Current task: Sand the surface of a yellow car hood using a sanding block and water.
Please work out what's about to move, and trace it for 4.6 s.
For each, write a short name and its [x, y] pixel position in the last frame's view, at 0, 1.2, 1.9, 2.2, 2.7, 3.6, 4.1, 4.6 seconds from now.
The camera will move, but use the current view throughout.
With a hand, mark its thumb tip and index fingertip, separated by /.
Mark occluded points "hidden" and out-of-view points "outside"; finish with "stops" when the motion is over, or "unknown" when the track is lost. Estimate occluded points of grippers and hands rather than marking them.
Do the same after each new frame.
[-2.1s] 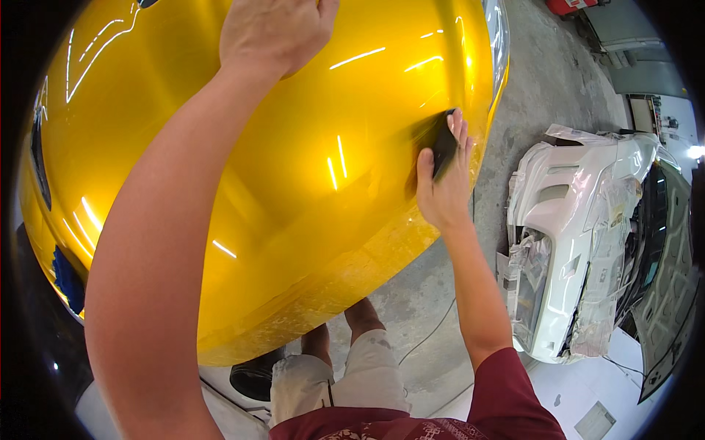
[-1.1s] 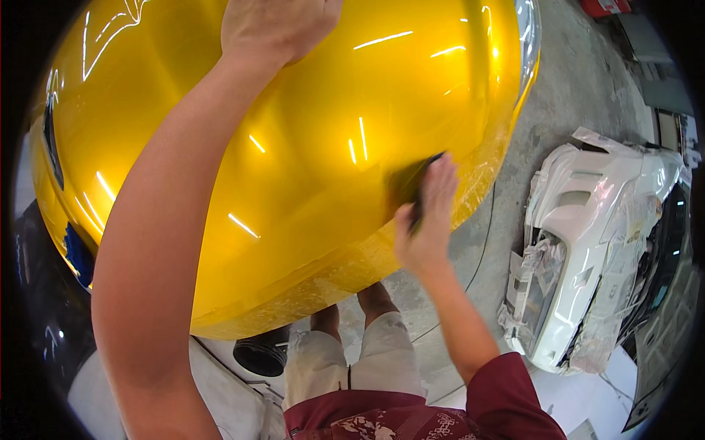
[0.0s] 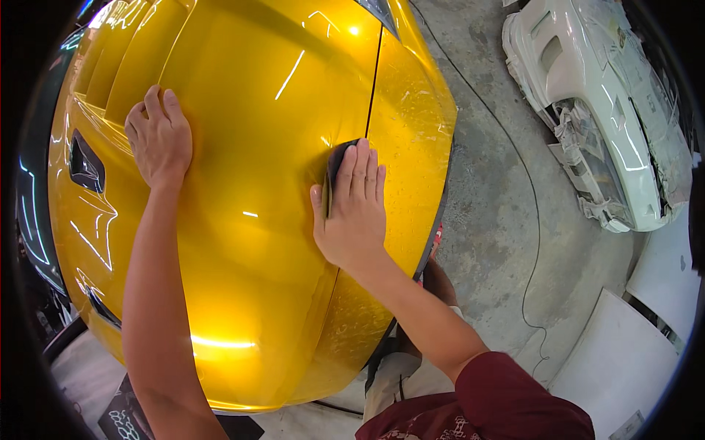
black sandpaper-wrapped sanding block: [340, 174] [363, 127] [313, 194] [305, 204] [324, 96] [357, 101] [347, 103] [319, 211]
right hand: [318, 175]/[361, 138] [354, 144]/[355, 90] [322, 204]/[327, 144] [301, 209]/[323, 154] [304, 123]/[339, 80] [352, 123]/[354, 76] [329, 142]/[356, 96] [310, 218]/[343, 174]

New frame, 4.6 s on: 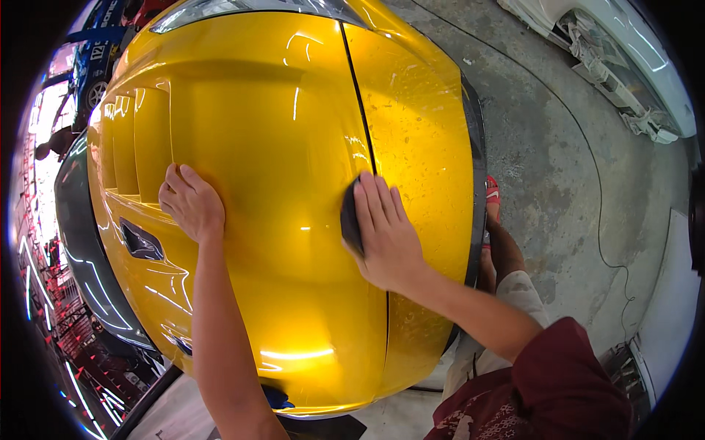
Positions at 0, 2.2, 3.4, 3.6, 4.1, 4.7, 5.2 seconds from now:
black sandpaper-wrapped sanding block: [354, 216] [454, 133] [362, 155] [365, 123] [365, 95] [526, 186] [526, 199]
left hand: [186, 164]/[172, 163] [192, 156]/[176, 155] [195, 169]/[182, 165] [195, 167]/[181, 163] [191, 163]/[178, 160] [184, 159]/[176, 161] [512, 277]/[501, 275]
right hand: [348, 224]/[365, 175] [437, 155]/[415, 129] [372, 161]/[345, 110] [378, 147]/[353, 96] [388, 129]/[355, 85] [520, 198]/[500, 167] [523, 214]/[523, 206]

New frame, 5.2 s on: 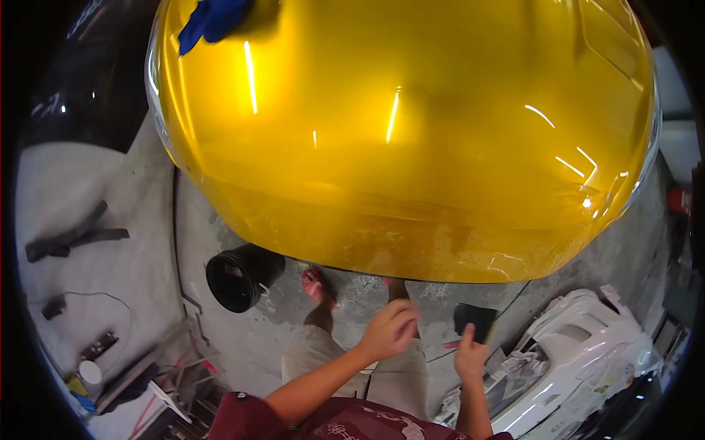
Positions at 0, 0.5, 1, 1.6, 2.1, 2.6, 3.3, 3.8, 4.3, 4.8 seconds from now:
black sandpaper-wrapped sanding block: [475, 322] [253, 312] [256, 244] [254, 294] [267, 193] [291, 194] [279, 194] [328, 204] [338, 229] [320, 192]
left hand: [414, 325]/[418, 316] [318, 340]/[320, 332] [290, 322]/[292, 317] [311, 330]/[314, 328] [314, 332]/[313, 329] [329, 337]/[331, 337] stops
right hand: [467, 323]/[462, 318] [247, 316]/[247, 303] [258, 259]/[254, 250] [256, 298]/[252, 286] [284, 199]/[248, 178] [299, 190]/[270, 164] [294, 190]/[252, 168] [340, 201]/[295, 172] [334, 228]/[322, 194] [332, 183]/[290, 160]

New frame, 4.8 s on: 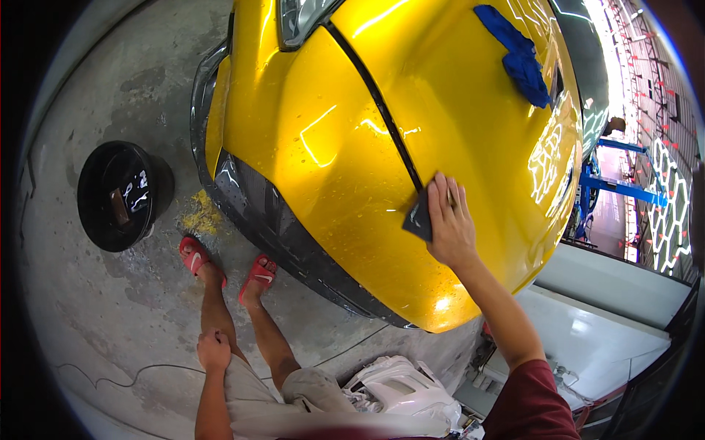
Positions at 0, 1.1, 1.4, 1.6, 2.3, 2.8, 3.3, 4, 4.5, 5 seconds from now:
black sandpaper-wrapped sanding block: [422, 214] [399, 129] [407, 139] [401, 126] [401, 130] [421, 141] [402, 107] [389, 140] [396, 170] [383, 168]
left hand: [219, 335]/[218, 334] [214, 330]/[211, 329] [207, 323]/[205, 323] [201, 321]/[200, 320] [208, 324]/[205, 321] [224, 333]/[221, 330] [234, 335]/[230, 330] [235, 336]/[230, 331] [231, 335]/[226, 330] [219, 331]/[214, 325]
right hand: [430, 215]/[430, 176] [409, 156]/[418, 100] [412, 156]/[422, 102] [413, 154]/[420, 97] [408, 147]/[411, 90] [425, 160]/[430, 105] [409, 136]/[419, 84] [395, 156]/[411, 104] [407, 180]/[416, 132] [398, 183]/[409, 140]

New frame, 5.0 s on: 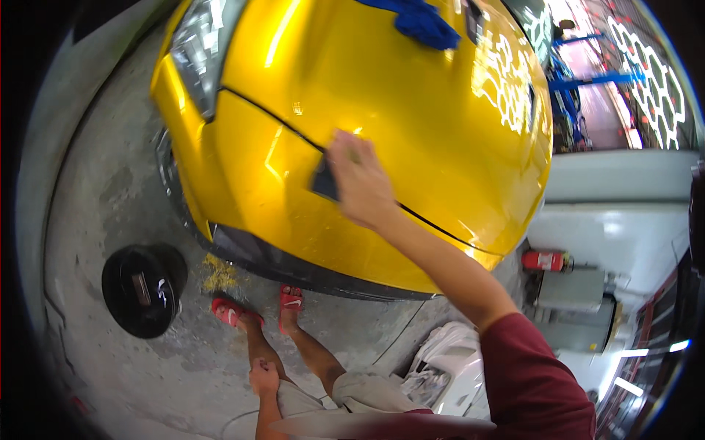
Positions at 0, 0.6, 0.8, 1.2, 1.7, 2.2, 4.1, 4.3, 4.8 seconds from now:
black sandpaper-wrapped sanding block: [327, 177] [367, 318] [201, 329] [162, 272] [171, 293] [310, 338] [487, 240] [484, 242] [478, 231]
left hand: [268, 365]/[263, 362] [225, 360]/[222, 355] [227, 379]/[222, 375] [197, 386]/[194, 387] [185, 371]/[182, 372] [191, 341]/[186, 336] unknown
right hand: [347, 183]/[338, 142] [358, 324]/[349, 319] [202, 334]/[206, 343] [160, 282]/[163, 270] [169, 293]/[176, 312] [310, 335]/[311, 344] [477, 244]/[494, 243] [478, 242]/[493, 242] [475, 232]/[490, 235]

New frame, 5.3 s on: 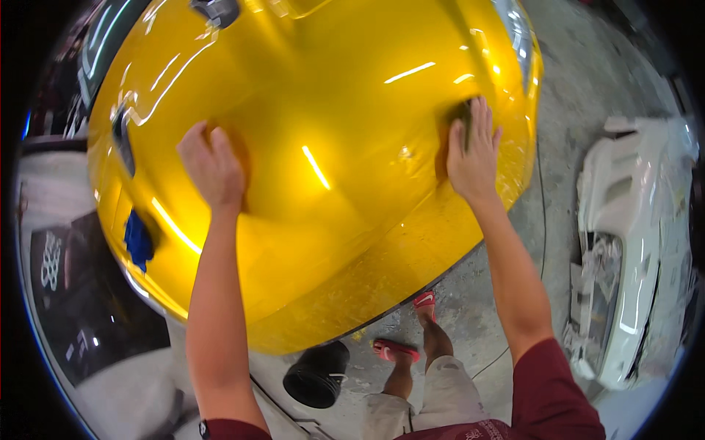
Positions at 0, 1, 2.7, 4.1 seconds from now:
black sandpaper-wrapped sanding block: [466, 121] [489, 310] [553, 257] [460, 320]
blue microfiber cloth: [138, 240] [154, 363] [477, 109] [217, 327]
left hand: [215, 133]/[204, 125] [146, 391]/[142, 380] [490, 107]/[475, 87] [221, 326]/[204, 329]
right hand: [448, 141]/[470, 110] [489, 312]/[483, 314] [555, 256]/[544, 270] [455, 322]/[461, 321]

